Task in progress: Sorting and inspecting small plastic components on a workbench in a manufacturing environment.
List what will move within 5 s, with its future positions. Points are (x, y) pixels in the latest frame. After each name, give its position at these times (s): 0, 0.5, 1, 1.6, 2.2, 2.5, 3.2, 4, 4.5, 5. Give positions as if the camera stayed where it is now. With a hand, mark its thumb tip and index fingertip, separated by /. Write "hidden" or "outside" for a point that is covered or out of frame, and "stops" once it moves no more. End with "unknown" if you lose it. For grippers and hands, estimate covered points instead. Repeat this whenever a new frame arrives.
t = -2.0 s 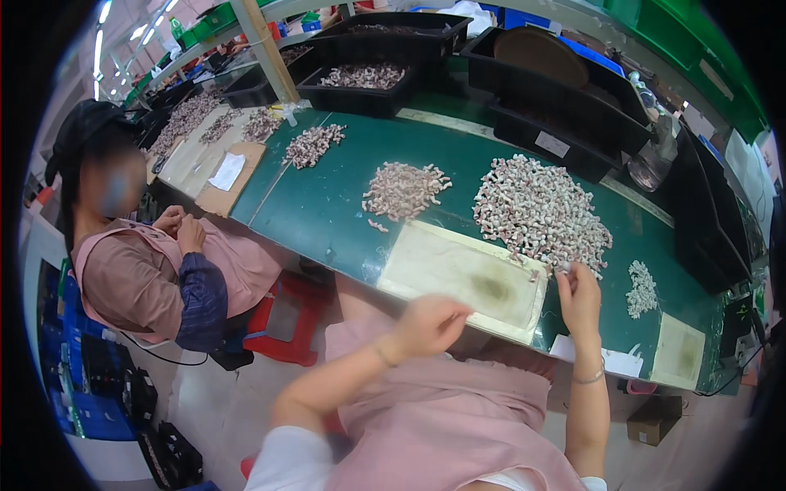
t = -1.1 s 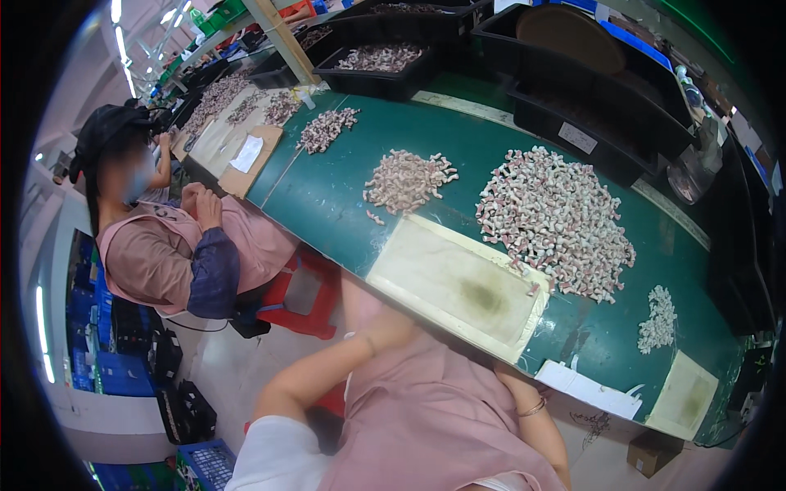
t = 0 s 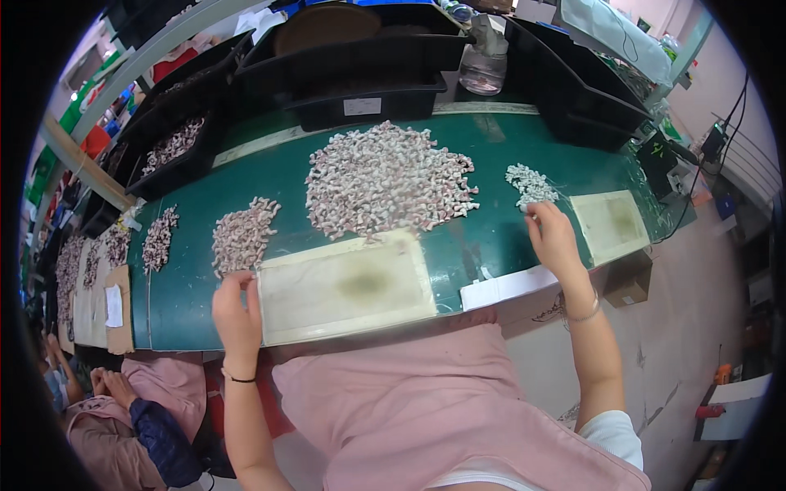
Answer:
small pinkish plastic limb piece: hidden (359, 269) (382, 277) (383, 276) (377, 277) (383, 275) hidden hidden hidden hidden
left hand: (253, 283)/(250, 275) (356, 278)/(358, 264) (377, 282)/(380, 271) (378, 285)/(375, 270) (373, 285)/(372, 268) (378, 285)/(375, 280) (375, 281)/(359, 252) (232, 297)/(222, 290) (231, 297)/(229, 290) (359, 281)/(358, 269)
right hand: (528, 220)/(526, 212) (522, 207)/(521, 204) (515, 210)/(520, 204) (391, 274)/(391, 266) (381, 290)/(384, 274) (386, 287)/(389, 269) (401, 261)/(408, 254) (517, 197)/(523, 197) (519, 186)/(520, 184) (497, 226)/(492, 220)

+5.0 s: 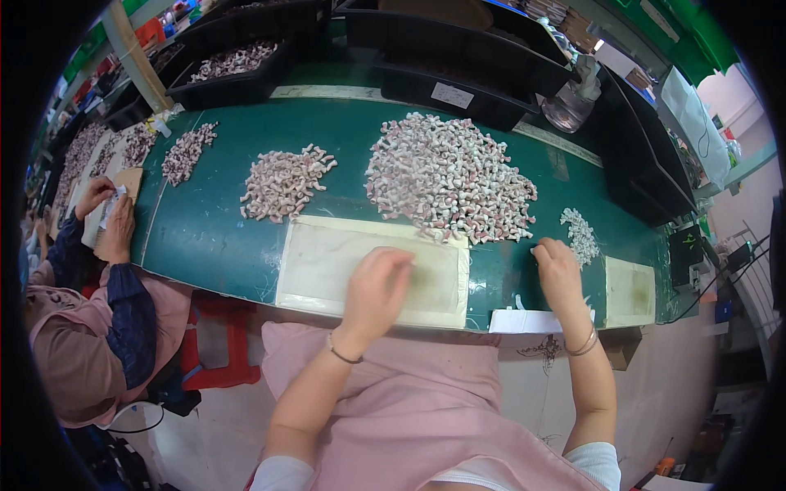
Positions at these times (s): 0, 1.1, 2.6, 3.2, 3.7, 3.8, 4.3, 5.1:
tiny white plastic part: hidden (519, 281) (412, 271) hidden hidden hidden hidden hidden
small pinkish plastic limb piece: hidden hidden hidden hidden hidden hidden (385, 246) (421, 280)
right hand: (540, 260)/(538, 253) (526, 285)/(527, 280) (412, 283)/(416, 269) (430, 261)/(439, 256) (492, 244)/(500, 245) (539, 227)/(544, 230) (566, 224)/(564, 219) (548, 255)/(552, 250)

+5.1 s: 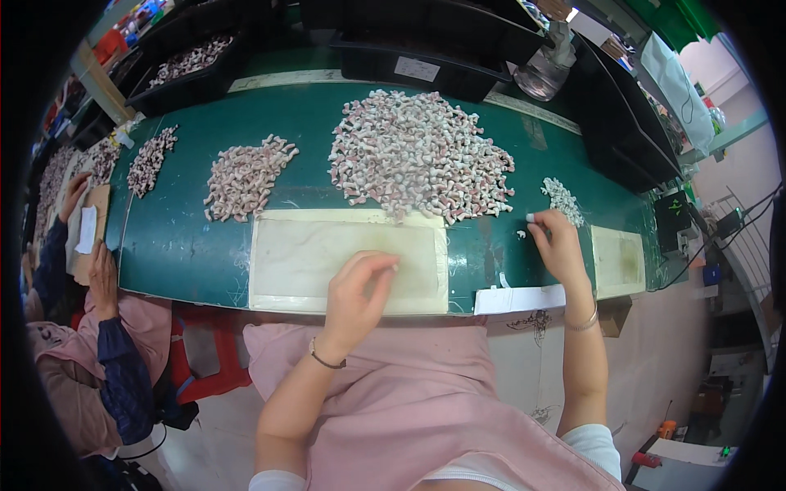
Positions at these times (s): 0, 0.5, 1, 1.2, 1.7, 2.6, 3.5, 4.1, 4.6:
tiny white plastic part: hidden (432, 254) (400, 262) (397, 264) (403, 260) hidden hidden hidden hidden
left hand: (385, 270)/(392, 260) (390, 269)/(390, 252) (391, 270)/(393, 252) (389, 270)/(390, 254) (390, 269)/(390, 247) (300, 237)/(301, 221) (242, 242)/(247, 237) (249, 248)/(241, 239) (248, 253)/(245, 244)
right hand: (530, 227)/(534, 222) (436, 263)/(441, 251) (404, 264)/(403, 254) (397, 274)/(403, 262) (400, 272)/(410, 253) (461, 221)/(473, 219) (548, 192)/(551, 191) (544, 205)/(547, 204) (496, 216)/(501, 209)

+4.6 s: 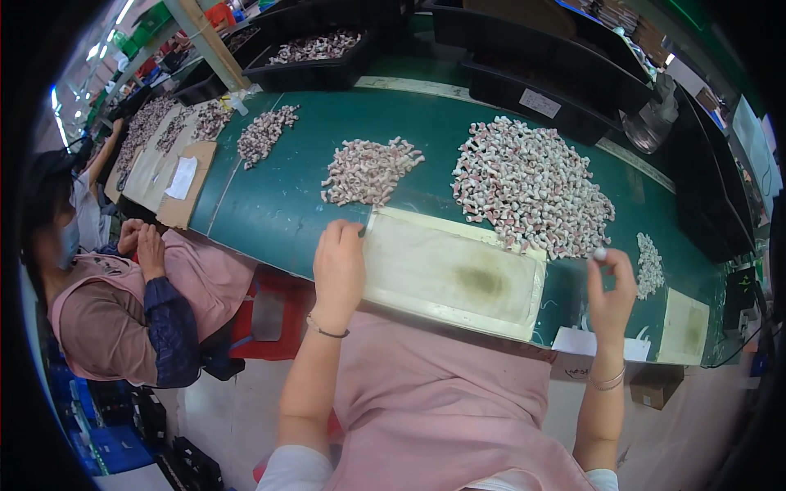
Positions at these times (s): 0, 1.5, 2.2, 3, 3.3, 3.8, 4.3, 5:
small pinkish plastic limb piece: hidden hidden hidden hidden hidden (476, 256) (506, 276) (508, 284)
tiny white plastic part: hidden hidden hidden hidden hidden hidden (545, 270) (511, 282)
left hand: (359, 239)/(359, 230) (484, 287)/(490, 271) (483, 293)/(491, 281) (381, 200)/(380, 196) (391, 208)/(393, 202) (464, 263)/(474, 251) (496, 281)/(503, 261) (497, 288)/(508, 273)
right hand: (594, 261)/(599, 255) (496, 288)/(502, 280) (511, 285)/(519, 277) (628, 270)/(632, 272) (649, 253)/(653, 252) (637, 252)/(640, 249) (551, 274)/(556, 263) (507, 296)/(518, 286)

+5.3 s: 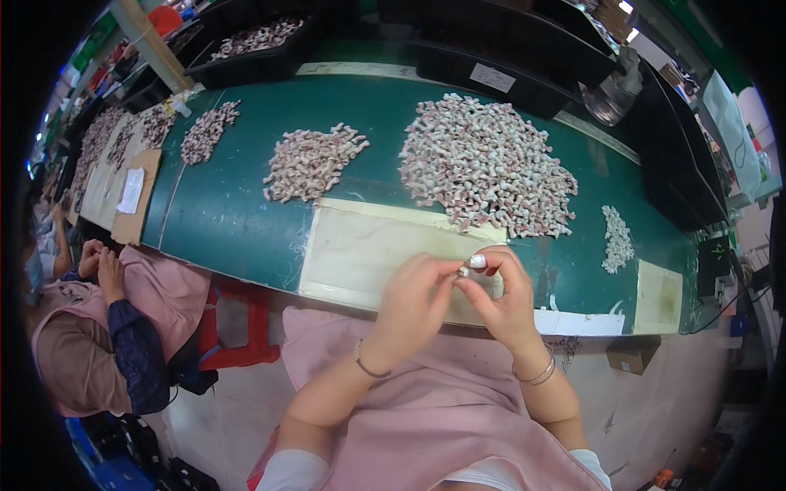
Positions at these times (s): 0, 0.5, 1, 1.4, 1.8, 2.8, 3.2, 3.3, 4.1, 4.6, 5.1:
small pinkish plastic limb piece: hidden hidden hidden hidden (399, 228) (467, 268) (470, 264) (468, 266) hidden hidden hidden
left hand: (448, 280)/(456, 261) (339, 193)/(340, 181) (352, 206)/(358, 200) (363, 210)/(367, 203) (392, 230)/(398, 221) (458, 273)/(463, 257) (455, 274)/(456, 258) (455, 276)/(457, 256) (354, 164)/(359, 143) (344, 190)/(347, 177) (334, 199)/(337, 188)
right hand: (459, 283)/(475, 270) (493, 216)/(504, 197) (609, 213)/(611, 208) (607, 219)/(609, 217) (597, 232)/(599, 231) (466, 282)/(478, 270) (464, 280)/(478, 265) (465, 278)/(478, 265) (576, 228)/(584, 212) (591, 248)/(592, 229) (601, 248)/(602, 243)

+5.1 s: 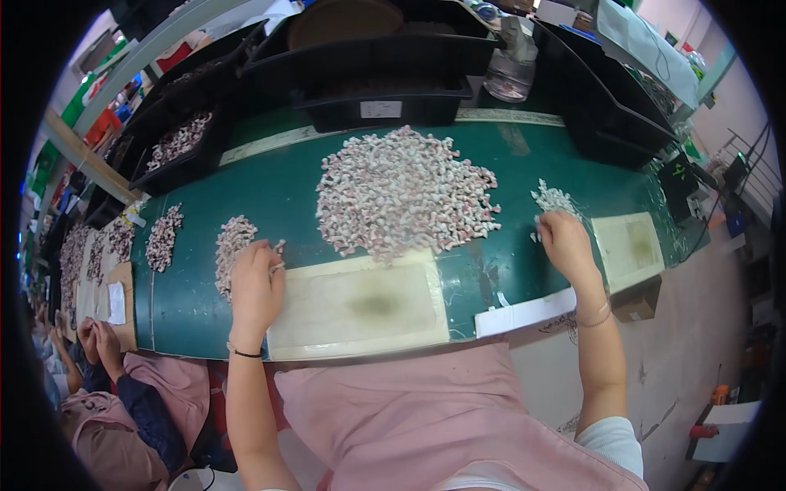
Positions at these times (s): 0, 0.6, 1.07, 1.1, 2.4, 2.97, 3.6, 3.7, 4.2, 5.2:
small pinkish plastic limb piece: hidden hidden (314, 269) (321, 270) (390, 305) hidden hidden hidden hidden hidden
left hand: (276, 272)/(274, 262) (280, 270)/(274, 261) (311, 277)/(309, 266) (316, 279)/(314, 266) (389, 314)/(388, 293) (364, 310)/(364, 293) (283, 271)/(267, 271) (283, 268)/(268, 268) (289, 267)/(281, 263) (378, 306)/(375, 290)
right hand: (544, 227)/(543, 221) (518, 255)/(519, 246) (512, 264)/(512, 259) (511, 263)/(511, 258) (394, 316)/(400, 302) (413, 264)/(413, 247) (518, 250)/(517, 238) (547, 241)/(547, 232) (553, 242)/(547, 234) (394, 300)/(395, 289)

